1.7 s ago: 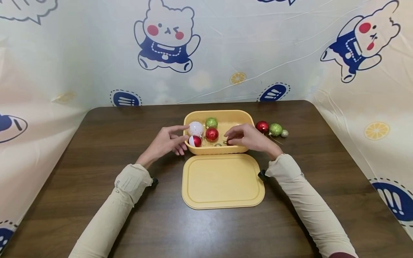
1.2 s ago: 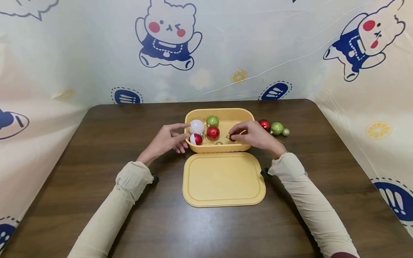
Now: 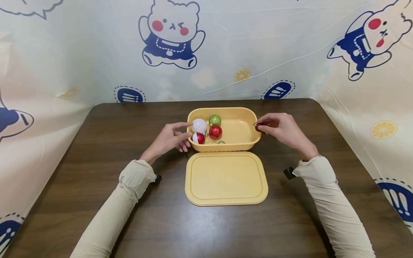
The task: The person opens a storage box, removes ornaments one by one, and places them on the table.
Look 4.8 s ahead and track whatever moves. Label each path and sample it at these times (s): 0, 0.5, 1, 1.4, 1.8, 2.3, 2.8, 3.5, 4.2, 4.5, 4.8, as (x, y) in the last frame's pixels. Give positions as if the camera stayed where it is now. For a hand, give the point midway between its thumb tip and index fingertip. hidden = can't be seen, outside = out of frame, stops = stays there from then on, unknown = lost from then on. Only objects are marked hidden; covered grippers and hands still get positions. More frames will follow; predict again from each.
small dark red ornament: (259, 128) (273, 129) (270, 135) stops
right hand: (251, 126) (265, 126) (262, 135) (263, 136) (263, 135) (263, 134) (262, 131) (259, 127) (240, 123) (235, 122) (227, 130)

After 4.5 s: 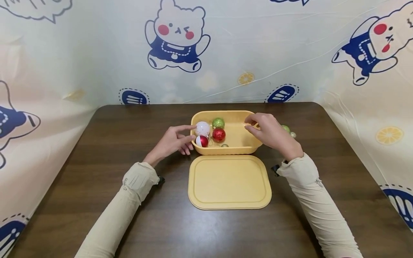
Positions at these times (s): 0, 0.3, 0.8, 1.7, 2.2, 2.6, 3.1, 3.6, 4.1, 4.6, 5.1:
small gold glitter ornament: (225, 146) (225, 146) (225, 146) hidden hidden (232, 142) (232, 140) (235, 136) (239, 133) (243, 135) (254, 134)
right hand: (239, 126) (231, 133) (218, 144) (218, 147) (220, 145) (225, 142) (225, 140) (228, 137) (232, 133) (235, 135) (247, 134)

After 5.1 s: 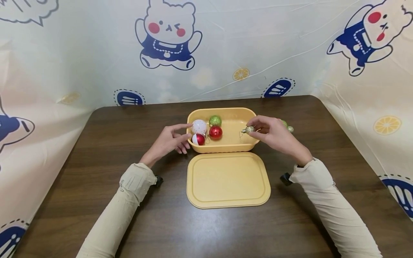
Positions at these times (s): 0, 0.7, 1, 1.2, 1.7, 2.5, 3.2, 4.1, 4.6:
small gold glitter ornament: (250, 130) (275, 129) (281, 130) (281, 133) (280, 136) (277, 138) hidden hidden (278, 138)
right hand: (242, 130) (268, 129) (275, 130) (276, 132) (273, 136) (270, 132) (255, 128) (236, 124) (223, 127)

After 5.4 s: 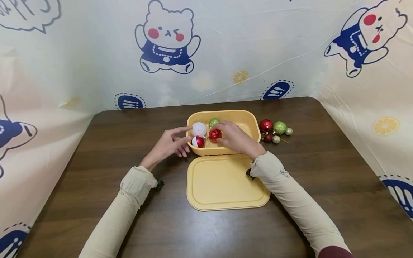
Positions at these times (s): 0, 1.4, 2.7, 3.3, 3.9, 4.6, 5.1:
large shiny red ornament: (215, 135) (217, 135) (225, 135) (238, 132) (253, 132) (278, 131) (289, 134)
right hand: (208, 136) (208, 136) (217, 135) (230, 133) (246, 133) (273, 132) (284, 134)

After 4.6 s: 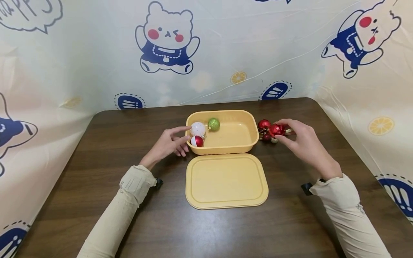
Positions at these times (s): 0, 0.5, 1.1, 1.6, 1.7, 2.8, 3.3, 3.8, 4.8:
large shiny red ornament: (276, 130) (287, 134) (286, 139) (285, 140) (285, 140) (280, 136) stops
right hand: (271, 132) (282, 133) (283, 137) (284, 138) (284, 138) (282, 141) (268, 131) (243, 124) (211, 121)

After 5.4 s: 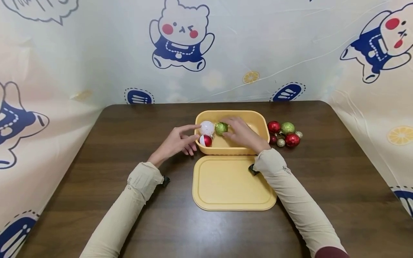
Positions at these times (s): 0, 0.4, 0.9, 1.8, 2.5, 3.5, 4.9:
green glitter ornament: (221, 128) (222, 128) (222, 129) (220, 128) (230, 128) (249, 131) (281, 144)
right hand: (215, 128) (215, 128) (215, 128) (213, 128) (223, 128) (243, 131) (276, 144)

